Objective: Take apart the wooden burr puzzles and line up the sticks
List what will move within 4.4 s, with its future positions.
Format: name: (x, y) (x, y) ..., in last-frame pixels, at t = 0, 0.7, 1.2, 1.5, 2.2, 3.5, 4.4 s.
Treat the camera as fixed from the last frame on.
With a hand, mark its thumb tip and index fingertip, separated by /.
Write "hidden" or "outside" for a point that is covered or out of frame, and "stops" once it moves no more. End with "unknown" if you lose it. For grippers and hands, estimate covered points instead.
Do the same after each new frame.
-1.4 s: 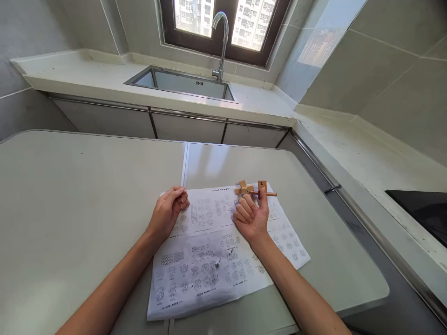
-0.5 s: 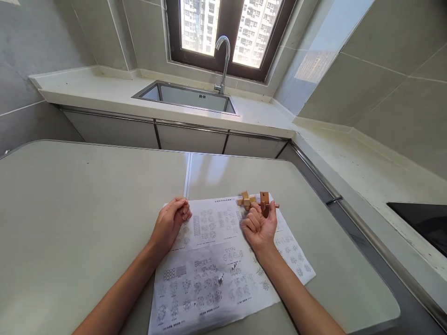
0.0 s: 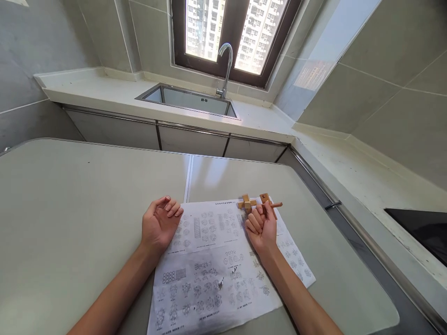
flat wooden slat with C-shaped notch: (253, 220) (219, 243) (210, 238) (208, 232) (206, 200) hidden (200, 206)
flat wooden slat with narrow side notch: (266, 202) (227, 223) (218, 221) (216, 218) (243, 211) (235, 214) (227, 211)
flat wooden slat with closed slot: (272, 206) (226, 228) (214, 229) (213, 226) (237, 218) (231, 222) (227, 223)
left hand: (170, 198)/(167, 204) (208, 237)/(215, 214) (215, 254)/(226, 216) (215, 244)/(223, 212) (208, 214)/(201, 194) (208, 223)/(219, 203) (214, 225)/(218, 224)
right hand: (268, 198)/(263, 215) (214, 236)/(215, 251) (206, 236)/(203, 246) (207, 234)/(202, 243) (225, 221)/(230, 239) (220, 228)/(222, 242) (221, 229)/(221, 250)

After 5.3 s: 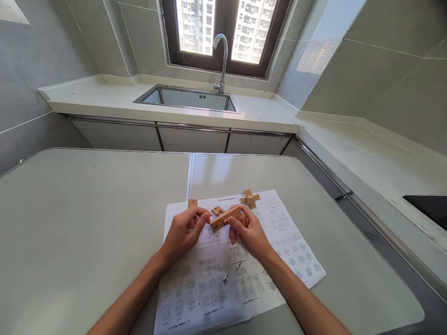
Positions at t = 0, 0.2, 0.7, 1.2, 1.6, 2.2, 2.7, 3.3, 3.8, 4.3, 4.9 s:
flat wooden slat with narrow side notch: (219, 213) (217, 217) (220, 224) (210, 207) (194, 204) (202, 213) (203, 213) (209, 218) (212, 230) (208, 229) (205, 227)
flat wooden slat with closed slot: (226, 219) (228, 221) (229, 228) (233, 229) (227, 228) (224, 230) (226, 224) (225, 224) (222, 228) (215, 224) (211, 221)
left hand: (207, 215)/(210, 220) (211, 222)/(218, 210) (216, 225)/(226, 218) (205, 214)/(213, 207) (193, 203)/(195, 213) (204, 213)/(200, 219) (204, 212)/(200, 206) (212, 222)/(216, 206) (224, 245)/(228, 215) (218, 234)/(226, 216) (216, 226)/(222, 208)
right hand: (227, 216)/(229, 216) (231, 217)/(230, 217) (231, 221)/(232, 221) (235, 215)/(229, 218) (225, 219)/(225, 214) (222, 221)/(222, 217) (226, 217)/(227, 208) (226, 218)/(226, 210) (228, 218)/(224, 213) (226, 225)/(221, 210) (225, 226)/(221, 211)

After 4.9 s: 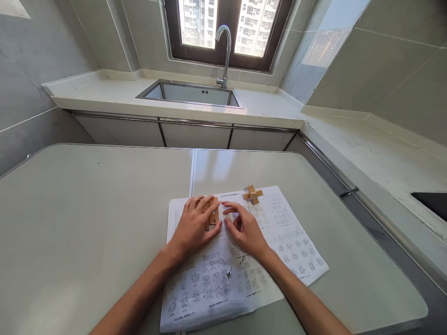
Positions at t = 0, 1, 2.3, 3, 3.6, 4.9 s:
flat wooden slat with C-shaped notch: hidden (177, 205) (176, 215) stops
flat wooden slat with narrow side notch: (207, 221) hidden (186, 212) stops
flat wooden slat with closed slot: (214, 215) (201, 209) (197, 204) stops
light notched square wooden stick: (253, 195) (253, 195) (242, 198) (229, 219) (222, 227) (223, 228)
light notched square wooden stick with number mark: hidden hidden hidden (230, 211) (220, 219) (218, 216)
light notched square wooden stick: (254, 195) (254, 195) (243, 199) (226, 214) (224, 220) (225, 222)
left hand: (219, 221)/(224, 203) (203, 211)/(209, 196) (220, 230)/(227, 236) (229, 232)/(226, 208) (230, 239)/(224, 211) (234, 239)/(224, 217)
right hand: (227, 220)/(223, 206) (229, 214)/(226, 211) (243, 201)/(241, 197) (241, 212)/(240, 229) (228, 227)/(221, 230) (222, 228)/(229, 222)

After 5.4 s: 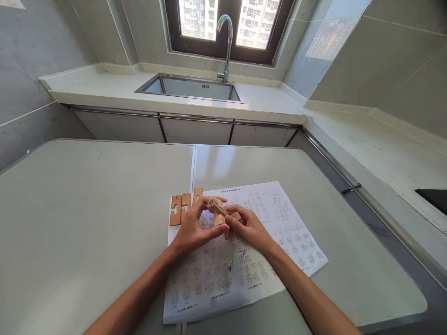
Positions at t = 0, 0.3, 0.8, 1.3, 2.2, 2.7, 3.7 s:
light notched square wooden stick: (219, 219) (220, 220) (224, 226) (224, 229) (210, 206) (208, 206) (206, 206)
light notched square wooden stick with number mark: (217, 207) (221, 208) (229, 214) (230, 216) (217, 201) (212, 206) (212, 206)
light notched square wooden stick: (235, 217) (232, 232) (244, 236) (249, 240) (239, 227) (234, 221) (220, 203)
left hand: (228, 226)/(222, 207) (229, 229)/(225, 207) (234, 238)/(229, 211) (235, 246)/(232, 213) (215, 215)/(209, 198) (210, 213)/(204, 190) (165, 190)/(158, 188)
right hand: (224, 217)/(221, 215) (231, 212)/(226, 224) (239, 212)/(235, 231) (242, 217)/(234, 232) (222, 206)/(229, 216) (218, 208)/(230, 219) (225, 187)/(231, 194)

